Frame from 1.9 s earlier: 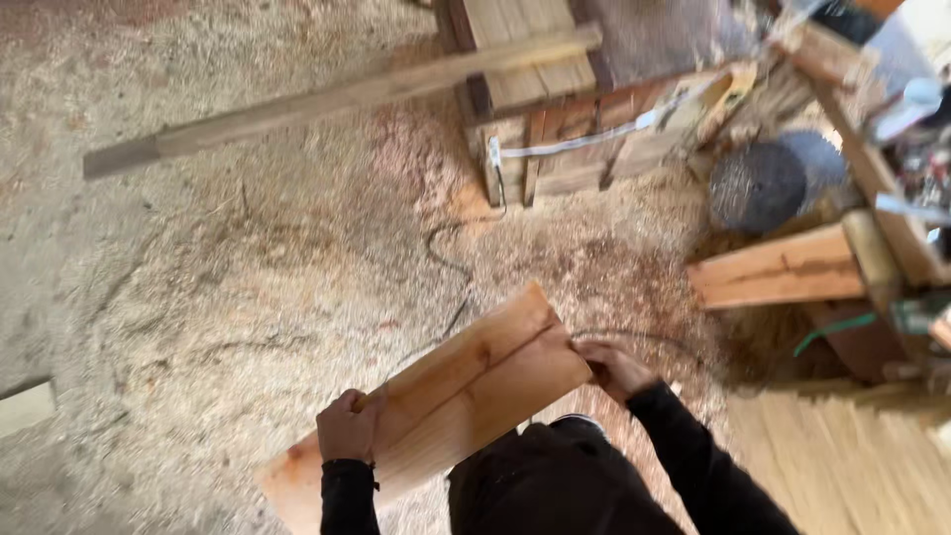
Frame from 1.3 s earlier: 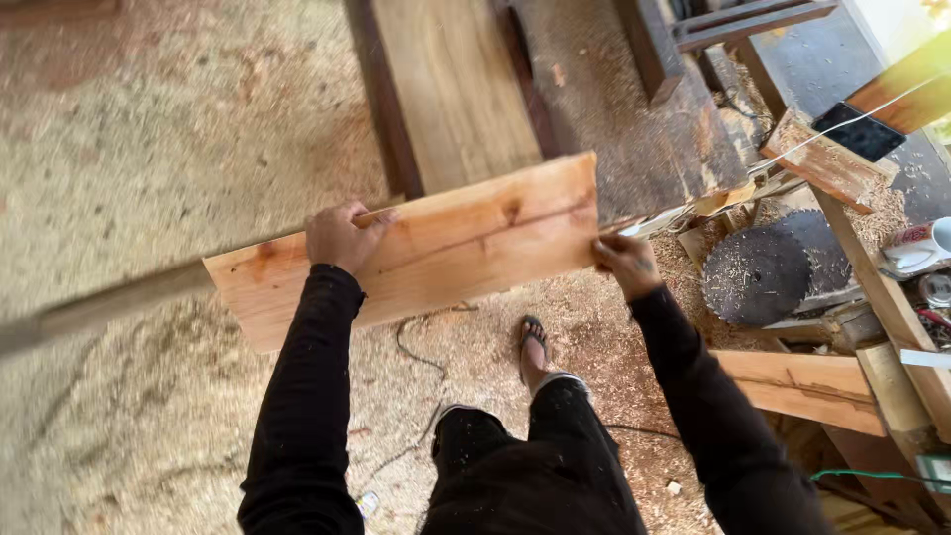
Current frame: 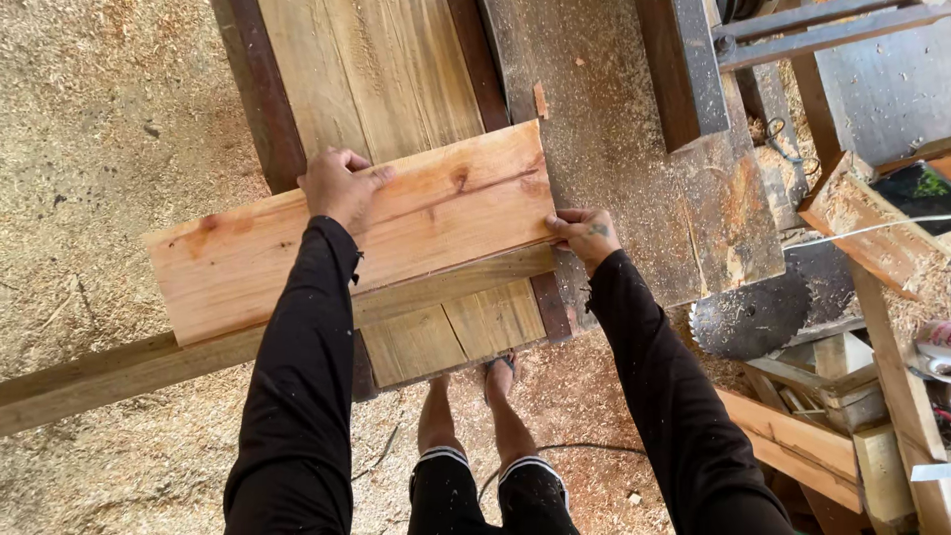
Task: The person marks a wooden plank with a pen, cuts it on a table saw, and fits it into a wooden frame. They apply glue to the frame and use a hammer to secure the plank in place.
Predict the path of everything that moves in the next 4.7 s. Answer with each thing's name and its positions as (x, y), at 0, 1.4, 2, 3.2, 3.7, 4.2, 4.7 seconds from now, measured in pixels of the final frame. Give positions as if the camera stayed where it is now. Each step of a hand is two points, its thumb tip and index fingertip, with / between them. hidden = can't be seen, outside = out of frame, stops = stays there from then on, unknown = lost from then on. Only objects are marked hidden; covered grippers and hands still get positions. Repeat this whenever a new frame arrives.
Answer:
reddish wooden plank: (357, 233) (364, 217) (360, 217) (362, 216) (357, 214) (359, 203) (354, 190)
wooden saw sled with long fence: (398, 126) (397, 117) (393, 119) (396, 112) (389, 116) (391, 108) (386, 88)
left hand: (392, 172)/(364, 177) (389, 161)/(364, 162) (387, 159)/(364, 163) (387, 159)/(366, 162) (385, 156)/(363, 159) (385, 149)/(361, 152) (380, 134)/(359, 137)
right hand: (549, 216)/(549, 213) (432, 250)/(441, 237) (433, 248)/(441, 237) (437, 245)/(441, 235) (436, 244)/(440, 233) (436, 236)/(440, 226) (431, 223)/(435, 217)

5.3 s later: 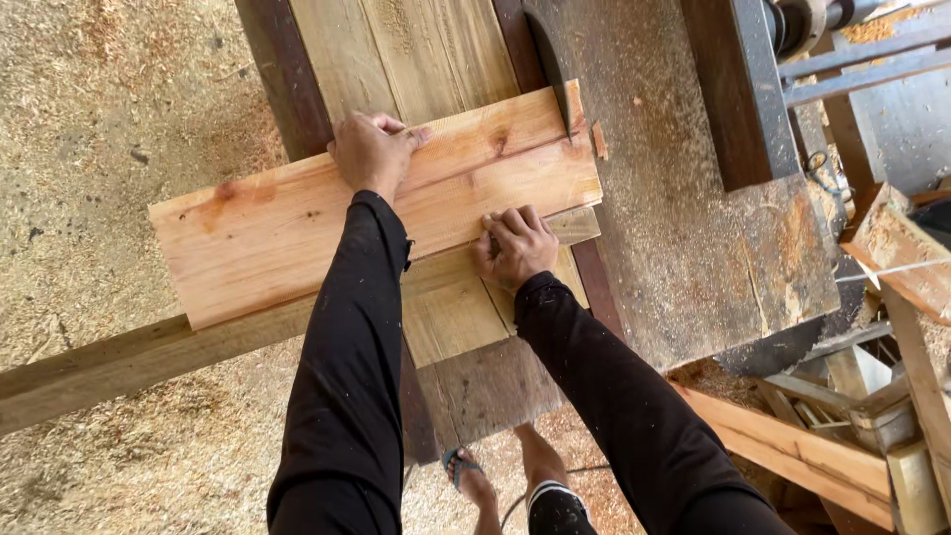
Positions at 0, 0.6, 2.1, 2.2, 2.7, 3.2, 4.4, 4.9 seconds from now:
reddish wooden plank: (383, 204) (361, 156) (425, 290) (423, 284) (418, 287) (404, 298) (556, 328) outside
wooden saw sled with long fence: (423, 97) (413, 43) (439, 170) (437, 165) (418, 163) stops
narrow wood offcut strip: hidden hidden (579, 124) (607, 159) (651, 216) hidden hidden hidden
left hand: (432, 128)/(399, 138) (413, 77)/(388, 90) (462, 226)/(434, 225) (459, 223)/(433, 221) (451, 223)/(427, 222) (449, 225)/(423, 222) (564, 281)/(522, 293) outside
right hand: (488, 232)/(485, 217) (472, 177)/(467, 164) (586, 128)/(597, 125) (611, 166)/(620, 161) (645, 254)/(672, 248) (913, 179)/(892, 201) (801, 282)/(762, 271) outside

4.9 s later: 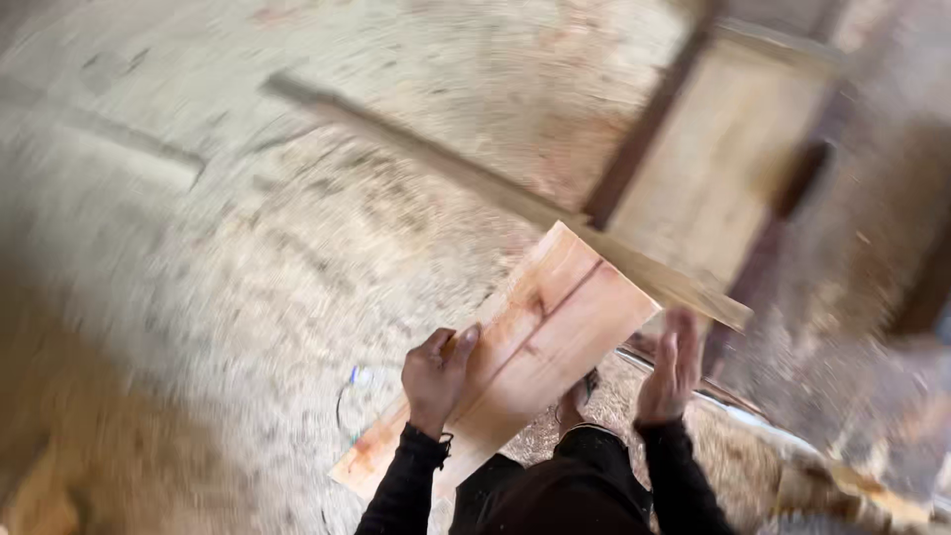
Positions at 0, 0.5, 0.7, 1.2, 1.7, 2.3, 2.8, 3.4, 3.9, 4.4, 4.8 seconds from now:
reddish wooden plank: (498, 364) outside (324, 506) outside outside outside outside outside outside outside outside
left hand: (472, 328)/(461, 336) outside outside outside outside outside outside outside outside outside outside
right hand: (674, 339)/(684, 309) (324, 335)/(345, 325) (269, 392)/(327, 382) outside/(250, 520) outside outside outside outside outside outside outside

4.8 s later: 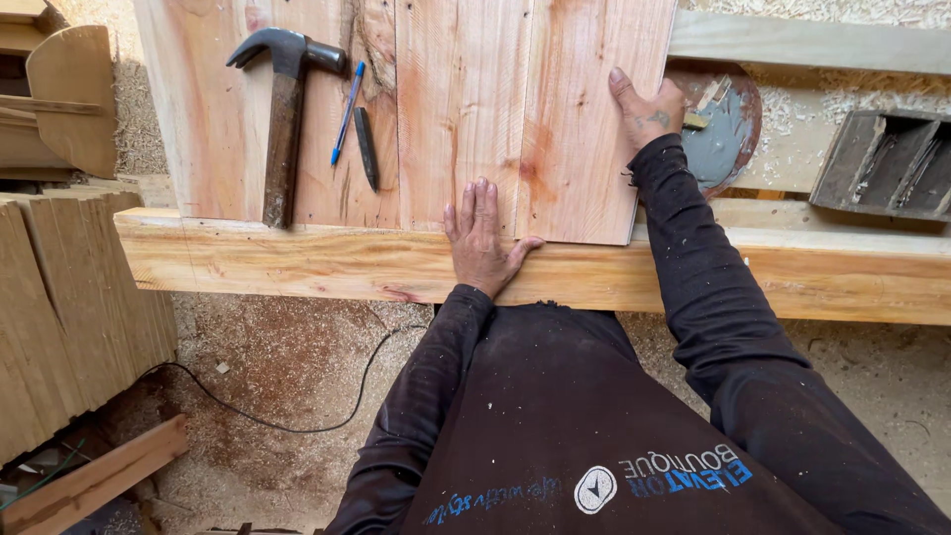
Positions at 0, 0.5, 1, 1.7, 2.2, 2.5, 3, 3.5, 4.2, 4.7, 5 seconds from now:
reddish wooden plank: (594, 104) (588, 140) (581, 172) (577, 184) (591, 147) (583, 142) (579, 157) (580, 147) (584, 104) (595, 74) (540, 72)
claw hammer: (284, 116) (284, 116) (284, 116) (284, 116) (284, 116) (280, 114) (458, 270) (526, 263) (463, 264) (345, 274) (266, 238)
left hand: (541, 243)/(488, 189) (541, 244)/(494, 190) (537, 249)/(493, 189) (530, 239)/(497, 200) (489, 225)/(459, 205) (299, 150)/(251, 142) (465, 293)/(442, 259) (514, 296)/(505, 274) (456, 298)/(442, 279) (370, 301)/(338, 302) (295, 265)/(259, 269)
right hand: (612, 78)/(631, 85) (597, 249)/(641, 200) (595, 244)/(642, 199) (597, 242)/(643, 202) (601, 248)/(641, 203) (599, 242)/(642, 197) (596, 246)/(641, 205) (599, 234)/(646, 190) (606, 188)/(615, 190) (608, 172)/(614, 167) (561, 188)/(570, 193)

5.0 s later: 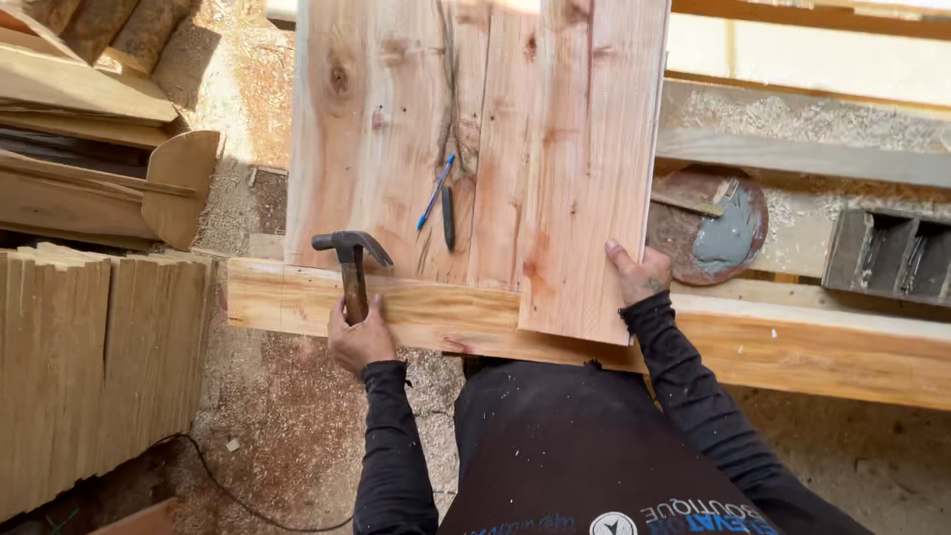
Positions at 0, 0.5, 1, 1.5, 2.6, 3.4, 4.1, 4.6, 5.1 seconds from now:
reddish wooden plank: (594, 156) (522, 146) (506, 113) stops
claw hammer: (352, 278) (334, 252) stops
round board with gray glue: (707, 223) (707, 223) (707, 223) (705, 215) (849, 248) (875, 223) (888, 225) stops
thin wooden glue stick: (669, 201) (669, 201) (626, 195) (633, 199) (749, 221) (780, 226) (832, 209) (842, 218) (686, 195)
left hand: (378, 299)/(347, 300) (403, 230)/(392, 224) (652, 197)/(662, 182) (669, 206)/(663, 201) (794, 226)/(792, 220) (837, 232)/(869, 233) (862, 213)/(870, 198) (840, 216)/(846, 202) (701, 187)/(714, 186)
right hand: (611, 244)/(616, 251) (533, 225)/(544, 234) (656, 279)/(657, 290) (726, 266)/(723, 270) (873, 309)/(866, 295) (902, 312)/(833, 308) (807, 311)/(820, 314) (766, 299)/(793, 300) (759, 303)/(785, 300)

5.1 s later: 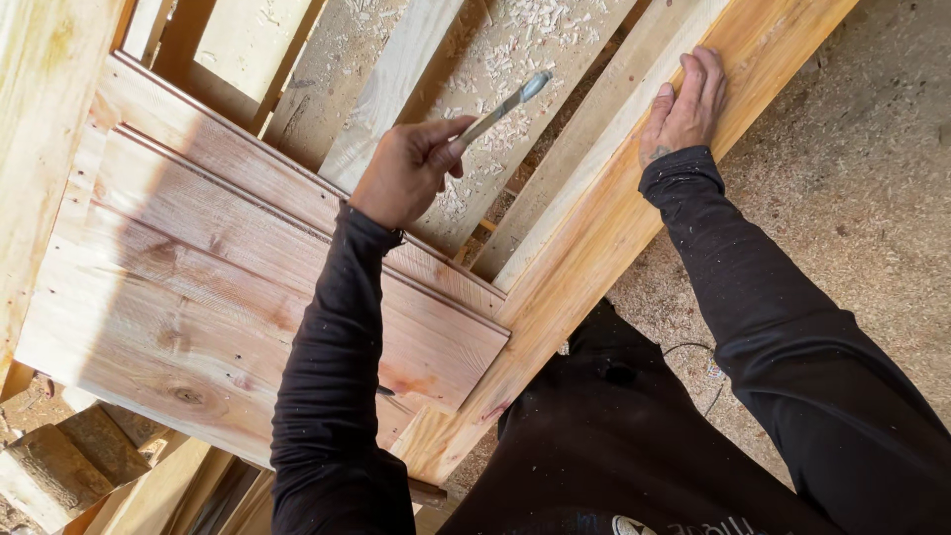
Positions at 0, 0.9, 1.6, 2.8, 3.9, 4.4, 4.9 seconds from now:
reddish wooden plank: (282, 275) (282, 275) (282, 275) (369, 156) (344, 131) (335, 120) (325, 128)
blue ballpoint pen: (330, 373) (330, 373) (303, 382) (376, 368) outside outside outside
thin wooden glue stick: (473, 134) outside stops
left hand: (464, 139)/(475, 112) (559, 16)/outside (320, 384)/(318, 394) (401, 372)/(410, 370) outside outside outside
right hand: (665, 87)/(684, 53) (652, 87)/(667, 57) (444, 287)/(451, 269) (473, 153)/(514, 166) (451, 152)/(486, 163) (448, 152)/(479, 164) (446, 150)/(478, 162)

